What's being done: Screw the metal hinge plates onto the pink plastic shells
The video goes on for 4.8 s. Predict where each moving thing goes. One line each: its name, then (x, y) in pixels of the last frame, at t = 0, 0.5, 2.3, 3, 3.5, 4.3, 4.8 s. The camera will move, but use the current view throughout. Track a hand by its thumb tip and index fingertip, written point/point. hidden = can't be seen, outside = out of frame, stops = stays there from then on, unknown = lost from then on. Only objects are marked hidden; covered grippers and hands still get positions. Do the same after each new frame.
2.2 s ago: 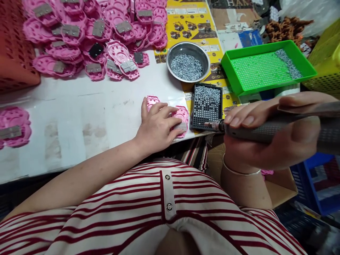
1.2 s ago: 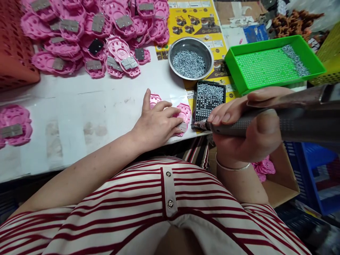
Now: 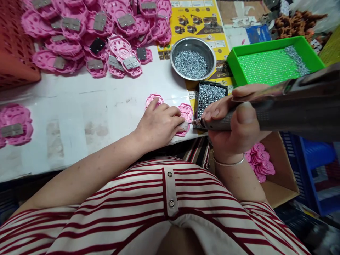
gray electric screwdriver: (271, 113) hidden hidden (279, 127) (288, 118) (299, 106) (298, 100)
left hand: (181, 124)/(182, 122) (181, 124)/(181, 123) (194, 135)/(190, 128) (188, 134)/(188, 120) (188, 132)/(187, 124) (187, 134)/(188, 123) (188, 135)/(188, 121)

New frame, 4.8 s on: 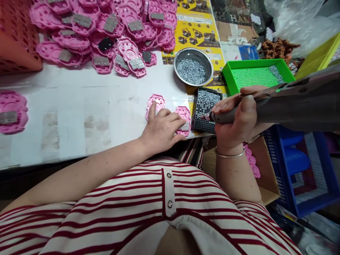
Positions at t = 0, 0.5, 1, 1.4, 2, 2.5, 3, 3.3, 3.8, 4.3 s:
gray electric screwdriver: (276, 108) (265, 130) (253, 122) (252, 122) (248, 114) (254, 130) (252, 128) (248, 119) (249, 103) (288, 112)
right hand: (243, 100)/(241, 89) (253, 122)/(244, 108) (217, 116)/(214, 104) (217, 117)/(216, 103) (214, 111)/(213, 99) (241, 121)/(231, 116) (231, 115)/(220, 118) (217, 111)/(214, 101) (201, 107)/(198, 107) (256, 101)/(251, 94)

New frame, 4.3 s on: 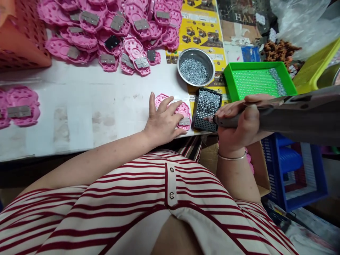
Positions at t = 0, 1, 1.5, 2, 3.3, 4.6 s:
gray electric screwdriver: (276, 117) (273, 119) hidden hidden (281, 139) (282, 116)
pink plastic shell with hinge plate: (183, 117) (184, 116) (184, 116) (184, 116) (168, 109) (178, 114)
pink plastic shell with hinge plate: (161, 103) (161, 103) (161, 103) (161, 103) (135, 82) (137, 84)
left hand: (186, 129)/(183, 121) (186, 129)/(183, 119) (186, 128)/(184, 117) (186, 127)/(185, 117) (169, 120)/(169, 113) (181, 123)/(179, 116)

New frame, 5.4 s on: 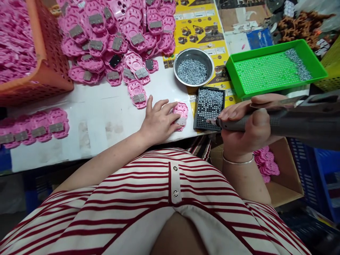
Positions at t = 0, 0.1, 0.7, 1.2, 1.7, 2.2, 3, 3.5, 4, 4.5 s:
gray electric screwdriver: (279, 122) (279, 122) (275, 122) (265, 116) (260, 110) (257, 105) (256, 104) (254, 102) hidden hidden
right hand: (253, 113)/(252, 102) (253, 112)/(252, 101) (247, 113)/(248, 102) (222, 113)/(222, 99) (218, 110)/(218, 95) (214, 108)/(214, 91) (216, 104)/(217, 93) (209, 105)/(211, 92) unknown

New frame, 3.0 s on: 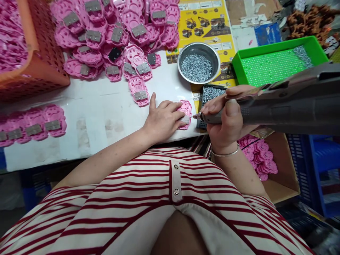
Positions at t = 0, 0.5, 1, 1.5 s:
right hand: (225, 105)/(226, 93) (216, 105)/(219, 92) unknown

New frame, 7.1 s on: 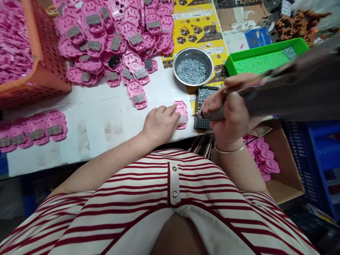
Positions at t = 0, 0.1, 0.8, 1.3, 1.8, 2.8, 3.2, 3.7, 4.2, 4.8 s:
gray electric screwdriver: (271, 96) (280, 107) (286, 107) (290, 119) (301, 142) (255, 119) (244, 112) (239, 102) (237, 95) (235, 117)
left hand: (179, 121)/(178, 116) (180, 122)/(179, 114) (180, 128)/(177, 118) (186, 124)/(189, 112) (202, 131)/(201, 130) (179, 124)/(177, 124) (180, 123)/(178, 123) (181, 122)/(178, 124) (181, 122)/(179, 124) (185, 128)/(179, 125)
right hand: (232, 98)/(226, 80) (248, 103)/(244, 84) (237, 103)/(241, 92) (264, 107)/(257, 96) (317, 130)/(307, 120) (226, 116)/(223, 100) (223, 105)/(218, 96) (207, 102)/(208, 91) (196, 101)/(195, 99) (223, 107)/(213, 102)

